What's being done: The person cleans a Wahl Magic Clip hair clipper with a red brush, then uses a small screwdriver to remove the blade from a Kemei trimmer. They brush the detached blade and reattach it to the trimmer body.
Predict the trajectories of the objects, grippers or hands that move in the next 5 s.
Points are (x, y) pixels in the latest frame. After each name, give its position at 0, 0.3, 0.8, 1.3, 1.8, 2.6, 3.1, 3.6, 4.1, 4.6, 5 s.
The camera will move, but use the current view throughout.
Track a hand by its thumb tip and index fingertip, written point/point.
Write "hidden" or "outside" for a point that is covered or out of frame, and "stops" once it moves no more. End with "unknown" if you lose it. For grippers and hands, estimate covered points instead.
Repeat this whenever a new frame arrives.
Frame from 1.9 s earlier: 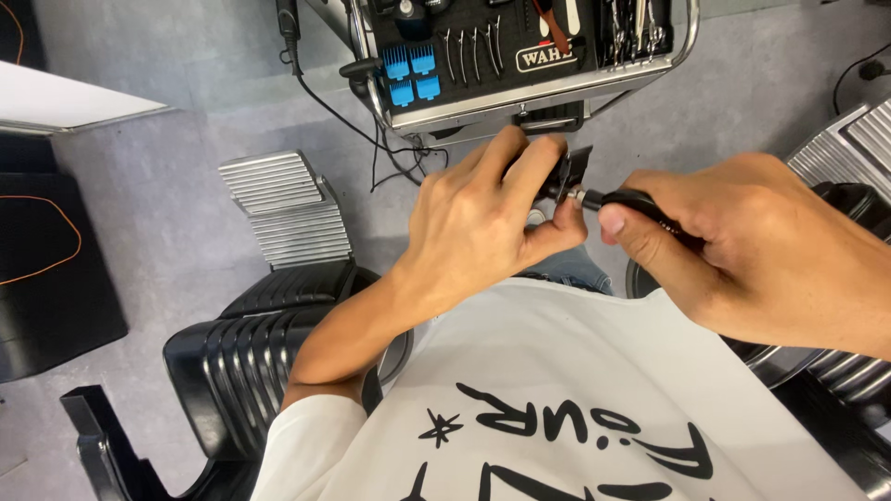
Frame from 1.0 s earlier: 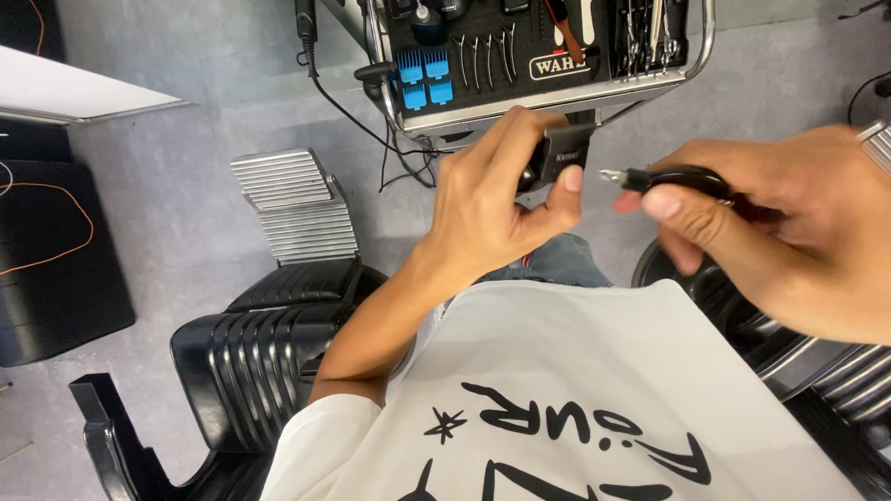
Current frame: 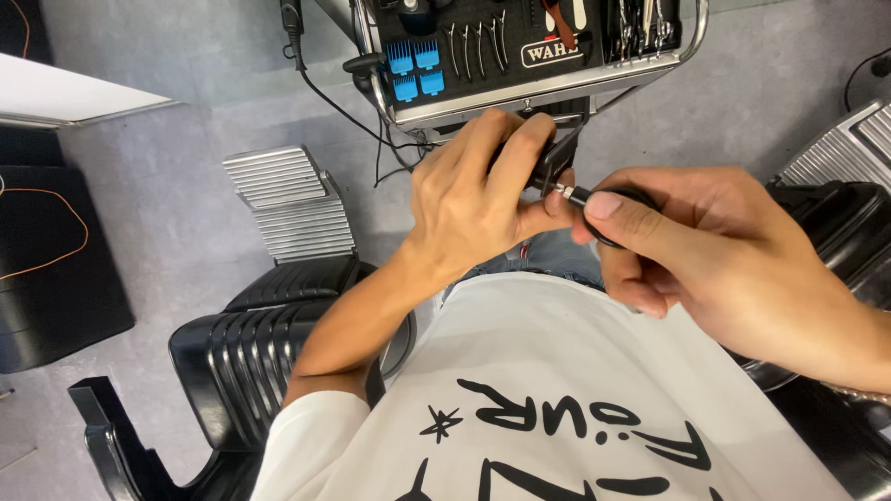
black trimmer body: (535, 164) (544, 156) (554, 155) (533, 161) (536, 160) (548, 151) (547, 161) (532, 161) (541, 155) (560, 165) (523, 157)
Kemei trimmer blade: (560, 157) (568, 148) (588, 140) (566, 153) (570, 150) (569, 142) (580, 144) (561, 149) (561, 149) (585, 159) (555, 142)
small black screwdriver: (613, 206) (625, 191) (607, 162) (625, 193) (623, 194) (623, 192) (611, 178) (620, 185) (613, 208) (597, 184) (629, 198)
left hand: (582, 177)/(541, 118) (587, 188)/(548, 116) (578, 171)/(568, 132) (573, 173)/(562, 118) (570, 173)/(562, 119) (577, 171)/(552, 109) (576, 175)/(569, 131) (566, 169)/(551, 115) (576, 166)/(548, 113) (576, 193)/(566, 143) (564, 160)/(549, 111)
right hand: (600, 205)/(589, 244) (603, 208)/(597, 224) (663, 173)/(657, 154) (608, 200)/(597, 238) (604, 202)/(587, 230) (600, 215)/(616, 222) (637, 200)/(642, 187) (603, 195)/(599, 238) (602, 195)/(603, 250) (663, 200)/(677, 164) (607, 211)/(608, 243)

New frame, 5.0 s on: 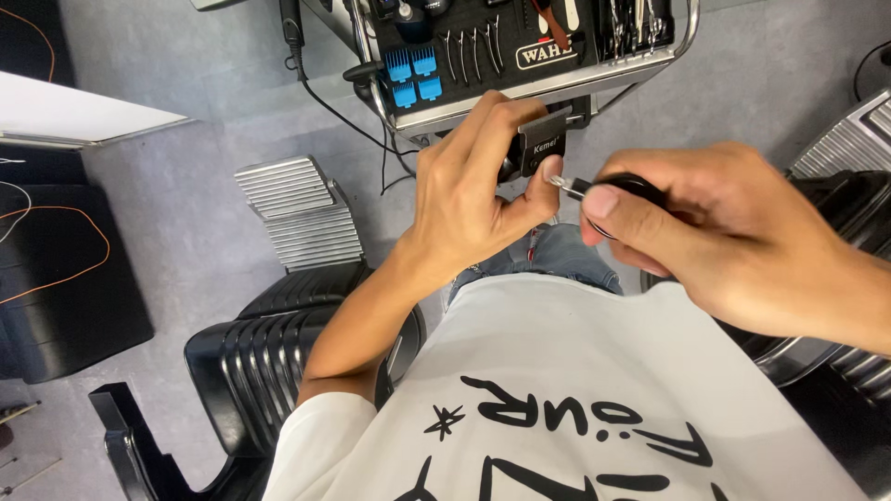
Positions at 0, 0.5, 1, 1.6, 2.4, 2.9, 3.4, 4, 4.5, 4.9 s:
black trimmer body: (512, 157) (522, 159) (550, 166) (530, 160) (525, 164) (523, 165) (522, 166) (518, 163) (524, 161) (553, 158)
Kemei trimmer blade: (543, 142) (546, 149) (574, 161) (559, 145) (554, 156) (552, 154) (551, 155) (545, 152) (546, 153) (573, 147)
small black screwdriver: (618, 193) (598, 200) (588, 186) (642, 170) (617, 203) (614, 201) (609, 204) (596, 206) (587, 215) (605, 169)
left hand: (553, 159)/(536, 112) (562, 163)/(528, 113) (565, 186)/(552, 136) (569, 163)/(545, 122) (565, 161)/(541, 119) (566, 164)/(540, 120) (565, 160)/(535, 121) (562, 156)/(528, 117) (571, 168)/(528, 116) (577, 180)/(558, 130)
right hand: (596, 208)/(600, 239) (593, 186)/(589, 246) (650, 203)/(661, 188) (644, 193)/(610, 194) (584, 212)/(593, 255) (592, 207)/(597, 254) (596, 196)/(591, 249) (593, 185)/(616, 249) (583, 198)/(600, 255) (641, 185)/(630, 145)

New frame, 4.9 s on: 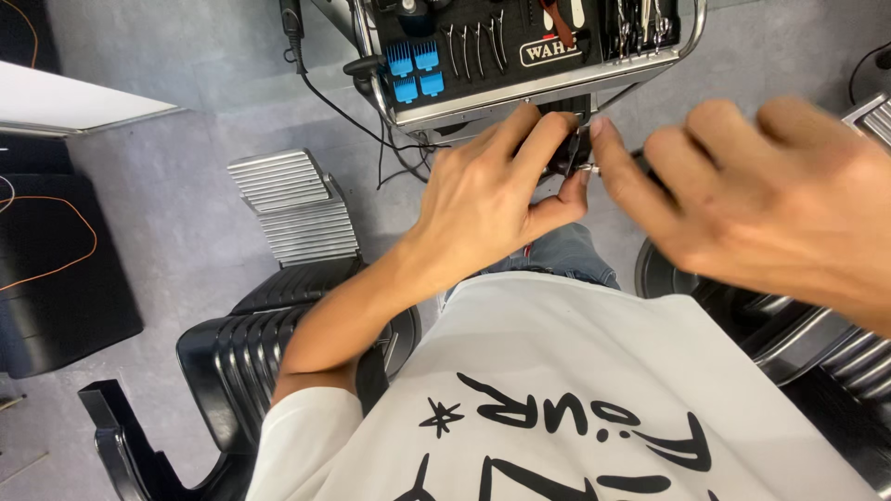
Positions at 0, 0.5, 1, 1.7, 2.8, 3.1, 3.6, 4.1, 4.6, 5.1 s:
black trimmer body: (560, 153) (550, 151) (554, 158) (547, 167) (521, 171) (510, 172) (528, 181) (553, 147) (572, 84) (551, 56)
Kemei trimmer blade: (581, 142) (572, 140) (581, 144) (579, 148) (559, 149) (553, 151) (565, 157) (579, 120) (564, 69) (524, 77)
small black screwdriver: (613, 164) (654, 158) (615, 180) (597, 191) (581, 181) (595, 163) (589, 190) (593, 160) outside (585, 71)
left hand: (583, 176)/(565, 125) (584, 179)/(558, 113) (581, 179)/(563, 123) (578, 207)/(562, 147) (555, 197)/(543, 134) (560, 193)/(546, 133) (571, 198)/(564, 141) (581, 173)/(570, 119) (592, 94)/(575, 73) (547, 81)/(538, 82)
right hand: (649, 181)/(638, 141) (586, 182)/(599, 168) (600, 176)/(605, 155) (619, 182)/(603, 156) (568, 182)/(574, 163) (581, 196)/(574, 154) (593, 194)/(577, 162) (614, 158)/(602, 127) outside (564, 75)/(571, 73)

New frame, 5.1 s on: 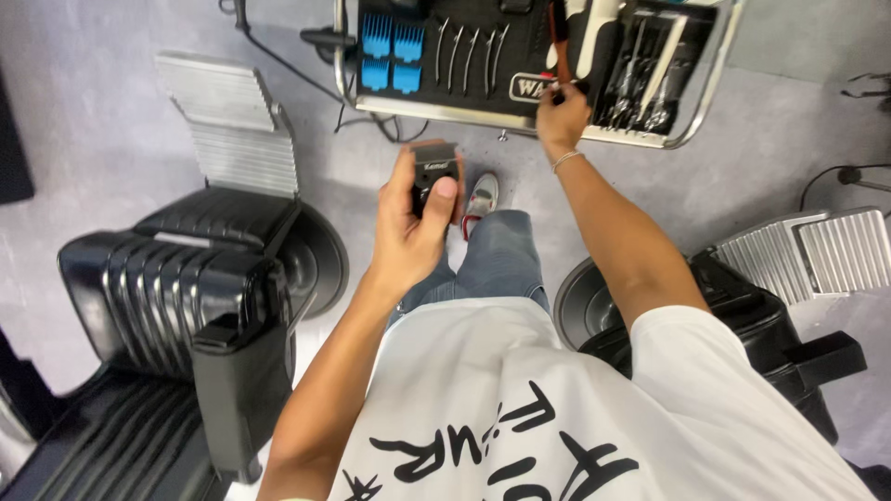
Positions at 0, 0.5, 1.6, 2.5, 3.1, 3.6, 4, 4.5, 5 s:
black trimmer body: (432, 192) (454, 181) (422, 177) (519, 71) stops
Kemei trimmer blade: (436, 157) (470, 152) (548, 188) (621, 202) (614, 183) (561, 198) (443, 142) (431, 159) (430, 187)
small black screwdriver: (568, 92) (572, 145) hidden hidden hidden (595, 187) (581, 79) (551, 43) (572, 55)
left hand: (452, 177)/(453, 161) (486, 174)/(475, 140) (454, 198)/(447, 142) (536, 81)/(508, 60) (568, 105)/(578, 105) (539, 202)/(572, 162) (432, 152)/(433, 129) (420, 168)/(422, 149) (417, 203)/(420, 174)
right hand: (546, 87)/(554, 87) (557, 121)/(534, 132) (581, 206)/(518, 208) (641, 212)/(598, 205) (645, 189)/(587, 194) (596, 204)/(544, 212) (570, 77)/(571, 73) (552, 59)/(563, 44) (557, 114)/(568, 113)

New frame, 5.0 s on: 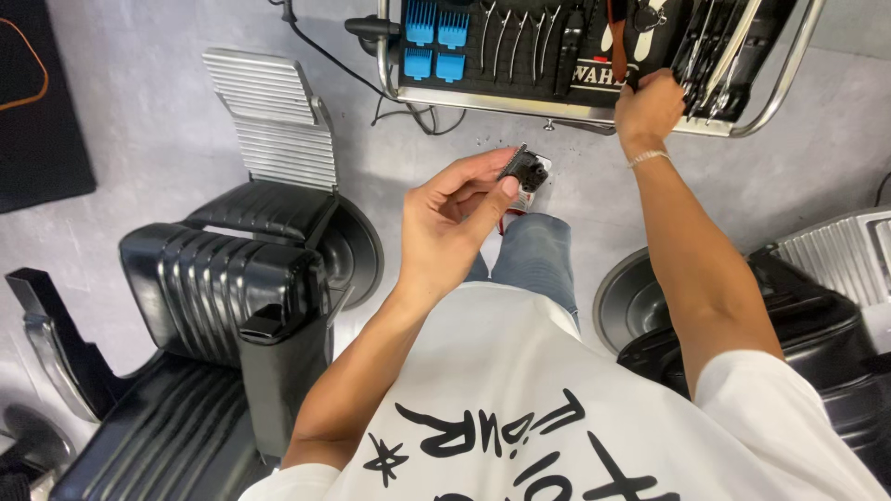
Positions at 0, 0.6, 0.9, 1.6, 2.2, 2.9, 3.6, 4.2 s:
Kemei trimmer blade: (525, 170) (597, 277) (628, 311) (650, 310) (645, 303) (640, 305) (628, 281) (635, 291)
small black cleaning brush: (633, 81) (658, 332) (648, 339) (656, 360) (640, 340) (658, 343) (665, 356) (639, 353)
left hand: (511, 188)/(512, 156) (576, 288)/(589, 265) (602, 314)/(624, 301) (621, 318)/(648, 305) (617, 314)/(643, 298) (609, 312)/(636, 300) (602, 296)/(615, 254) (610, 304)/(616, 270)
right hand: (628, 85)/(642, 83) (659, 328)/(678, 327) (660, 349)/(667, 353) (641, 352)/(659, 368) (626, 336)/(645, 359) (651, 349)/(669, 357) (647, 352)/(666, 369) (636, 351)/(657, 366)

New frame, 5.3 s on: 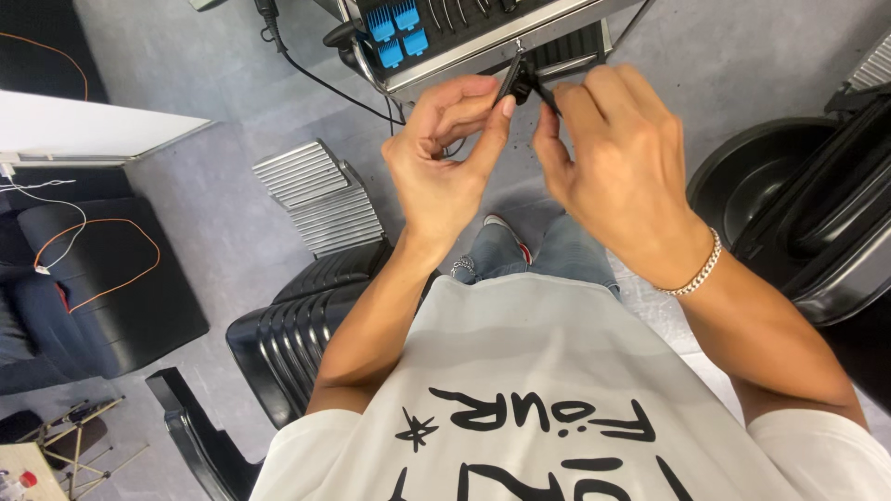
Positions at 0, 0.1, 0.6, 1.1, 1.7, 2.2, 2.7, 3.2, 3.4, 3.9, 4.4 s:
Kemei trimmer blade: (517, 79) (512, 83) (508, 85) (505, 79) (500, 76) (508, 74) (497, 77) (496, 72) (495, 73) (498, 77) (495, 69)
small black cleaning brush: (544, 95) (554, 102) (549, 94) (566, 95) (537, 92) (540, 97) (545, 92) (521, 112) (528, 122) (560, 103) (546, 91)
left hand: (506, 109)/(488, 81) (502, 110)/(484, 83) (501, 112)/(479, 90) (486, 104)/(467, 80) (490, 106)/(465, 84) (497, 104)/(469, 82) (488, 101)/(458, 89) stops
right hand: (550, 116)/(566, 111) (548, 119)/(564, 111) (542, 105)/(552, 100) (562, 99)/(574, 101) (542, 101)/(552, 92) (542, 106)/(564, 106) (552, 103)/(571, 111) (529, 118)/(550, 126) (522, 118)/(547, 128) (544, 101)/(571, 111) (545, 101)/(568, 108)

